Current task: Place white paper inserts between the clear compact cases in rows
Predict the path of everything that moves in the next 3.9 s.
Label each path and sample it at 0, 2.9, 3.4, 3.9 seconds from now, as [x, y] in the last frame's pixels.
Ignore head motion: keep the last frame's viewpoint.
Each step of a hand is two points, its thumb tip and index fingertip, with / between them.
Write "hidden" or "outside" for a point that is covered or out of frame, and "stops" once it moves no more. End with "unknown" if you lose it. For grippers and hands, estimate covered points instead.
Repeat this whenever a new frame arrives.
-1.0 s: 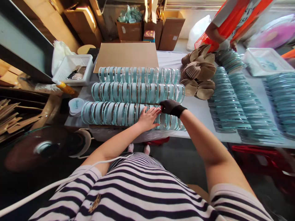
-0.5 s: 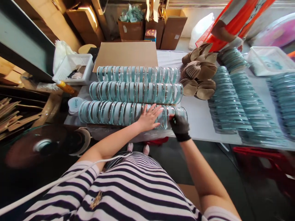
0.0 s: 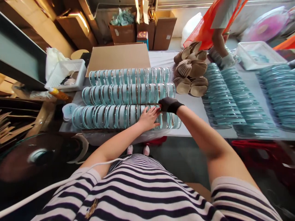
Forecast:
stack of round white paper inserts: [70, 111] [63, 109] stops
left hand: [160, 123]/[161, 111] [76, 116]/[73, 109] [68, 114]/[66, 109] [69, 115]/[69, 110]

